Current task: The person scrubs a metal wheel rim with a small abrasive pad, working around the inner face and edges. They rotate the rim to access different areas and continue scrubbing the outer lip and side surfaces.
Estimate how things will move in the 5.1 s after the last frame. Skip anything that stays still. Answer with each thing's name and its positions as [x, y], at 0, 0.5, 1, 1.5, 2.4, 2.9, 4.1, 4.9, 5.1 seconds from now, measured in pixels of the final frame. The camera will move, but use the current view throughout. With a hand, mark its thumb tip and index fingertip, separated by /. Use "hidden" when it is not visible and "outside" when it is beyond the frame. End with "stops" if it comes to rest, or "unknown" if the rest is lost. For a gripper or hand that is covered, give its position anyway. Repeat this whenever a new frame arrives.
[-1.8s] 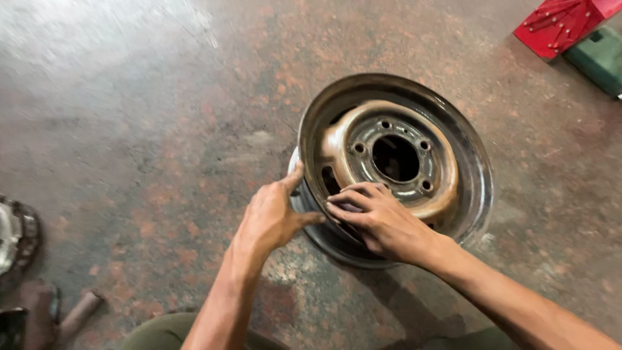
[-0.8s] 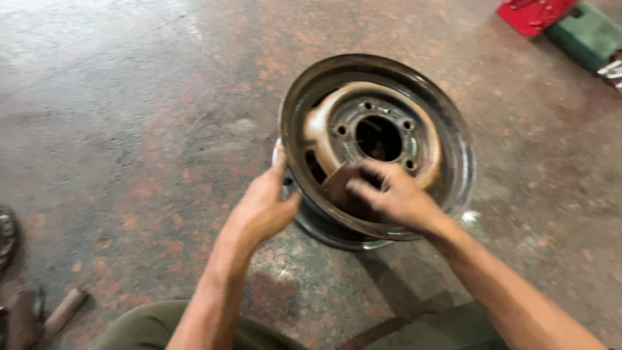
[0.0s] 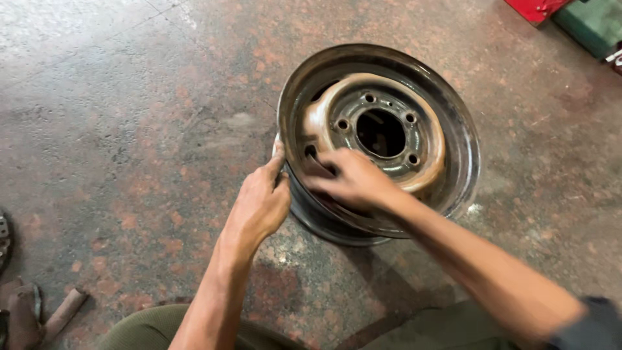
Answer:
rusty steel wheel rim: [378, 143] [376, 142] [381, 140] [379, 142] [379, 142] [379, 142] [388, 152] [381, 149] [382, 152]
small brown abrasive pad: [321, 173] [352, 200] [353, 202] [368, 154] [359, 177] [379, 179] [382, 153] [328, 191] [328, 191]
left hand: [281, 176]/[276, 144] [279, 174]/[274, 140] [283, 171]/[280, 140] [304, 156]/[301, 132] [344, 163]/[343, 149] [362, 174]/[361, 155] [294, 110]/[288, 101] [284, 156]/[278, 135] [284, 161]/[277, 145]
right hand: [310, 183]/[312, 172] [335, 211]/[330, 191] [336, 213]/[329, 194] [363, 151]/[354, 149] [375, 183]/[370, 174] [375, 191]/[383, 159] [376, 157]/[384, 143] [319, 199]/[322, 182] [316, 198]/[318, 191]

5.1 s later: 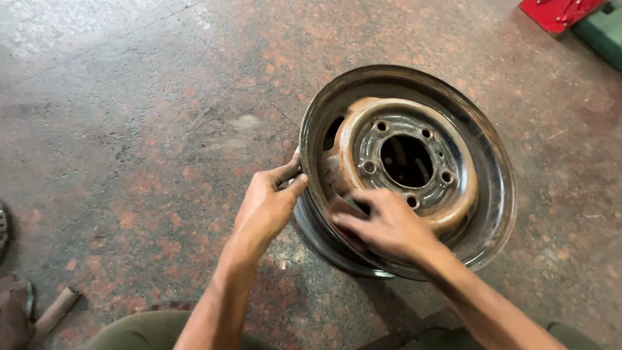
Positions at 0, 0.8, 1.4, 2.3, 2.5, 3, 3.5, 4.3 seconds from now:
small brown abrasive pad: [349, 210] [348, 216] [321, 163] [321, 151] [341, 197] [335, 190] [372, 240] [348, 223]
left hand: [304, 177]/[296, 158] [293, 184]/[302, 157] [293, 192]/[302, 166] [300, 189]/[302, 164] [300, 186]/[302, 161] [297, 190]/[300, 162] [298, 186]/[299, 163] [300, 178]/[298, 152]
right hand: [337, 218]/[338, 209] [334, 218]/[336, 202] [309, 166]/[315, 163] [309, 154]/[314, 153] [325, 200]/[329, 187] [317, 190]/[319, 178] [364, 251]/[362, 229] [351, 238]/[334, 211]

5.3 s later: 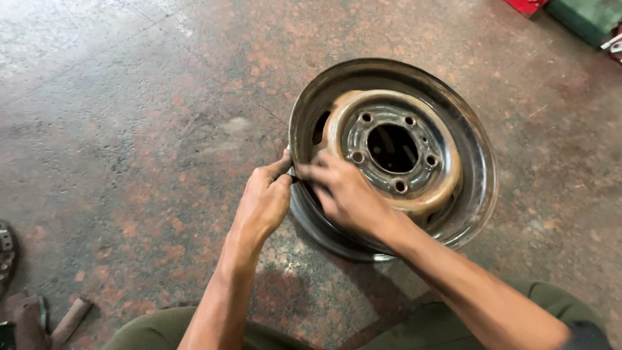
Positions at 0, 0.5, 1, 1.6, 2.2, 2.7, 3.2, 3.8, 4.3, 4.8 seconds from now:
small brown abrasive pad: [307, 175] [316, 193] [319, 195] [299, 166] [312, 158] [310, 152] [318, 126] [330, 197] [381, 233] [391, 232]
left hand: [285, 172]/[294, 152] [281, 178]/[297, 160] [284, 176]/[296, 155] [282, 175]/[295, 156] [285, 168]/[290, 151] [285, 172]/[291, 152] [288, 171]/[293, 157] [286, 171]/[298, 157] [288, 174]/[298, 158] [297, 170]/[300, 155]
right hand: [320, 190]/[300, 169] [322, 199]/[303, 179] [324, 200]/[306, 184] [304, 172]/[293, 158] [306, 155]/[307, 152] [304, 140]/[312, 138] [309, 118]/[310, 125] [325, 196]/[328, 177] [378, 249]/[368, 220] [391, 247]/[379, 221]

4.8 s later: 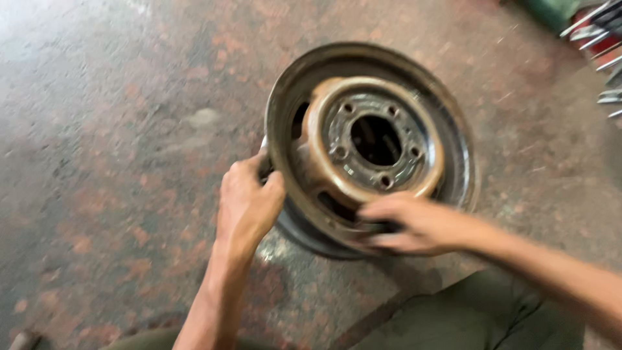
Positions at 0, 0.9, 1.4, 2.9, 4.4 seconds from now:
small brown abrasive pad: [377, 227] [443, 225] [385, 227] [341, 207] [369, 241]
left hand: [277, 166]/[279, 150] [292, 166]/[278, 142] [291, 167]/[273, 142] [276, 158]/[273, 140] [275, 161]/[270, 140]
right hand: [378, 243]/[365, 217] [434, 248]/[416, 229] [387, 246]/[375, 220] [335, 225]/[338, 209] [364, 259]/[360, 245]

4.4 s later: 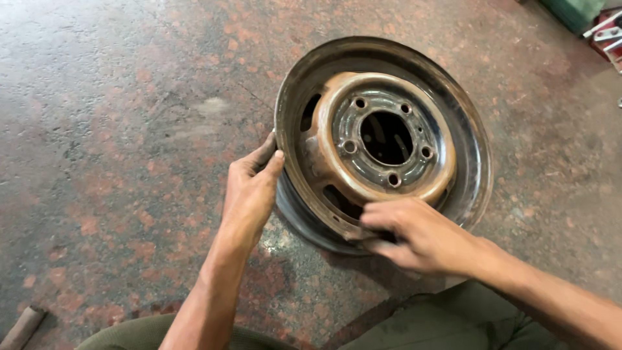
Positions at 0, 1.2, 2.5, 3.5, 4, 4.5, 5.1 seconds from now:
small brown abrasive pad: [372, 234] [322, 185] [316, 170] [377, 219] [370, 211] [366, 216] [323, 170]
left hand: [282, 151]/[278, 131] [278, 155]/[277, 130] [278, 151]/[270, 126] [285, 151]/[267, 124] [273, 149]/[266, 135] [283, 152]/[275, 134] [281, 155]/[275, 135]
right hand: [367, 252]/[363, 237] [316, 200]/[318, 187] [304, 177]/[303, 165] [372, 235]/[363, 199] [362, 225]/[360, 205] [354, 223]/[349, 211] [311, 182]/[308, 171]

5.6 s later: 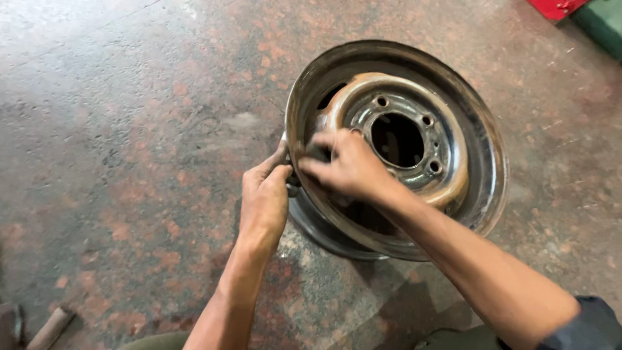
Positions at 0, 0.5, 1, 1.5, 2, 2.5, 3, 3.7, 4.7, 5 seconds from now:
rusty steel wheel rim: [397, 150] [394, 147] [399, 146] [400, 141] [396, 147] [405, 160] [403, 155] [386, 151] [393, 151] [394, 151]
small brown abrasive pad: [316, 155] [324, 177] [325, 169] [325, 156] [407, 147] [403, 169] [350, 204] [325, 187] [304, 134] [356, 216]
left hand: [287, 167]/[292, 141] [291, 161]/[294, 137] [290, 162]/[300, 141] [302, 164]/[296, 132] [319, 192]/[288, 165] [284, 125]/[288, 110] [290, 153]/[283, 135] [283, 149]/[291, 137] [284, 166]/[287, 131] [291, 164]/[284, 135]
right hand: [299, 162]/[298, 154] [324, 193]/[323, 182] [324, 190]/[323, 176] [319, 163]/[320, 151] [408, 149]/[419, 145] [399, 170]/[410, 163] [337, 220]/[334, 205] [313, 199]/[315, 179] [291, 140]/[299, 131] [338, 222]/[338, 205]

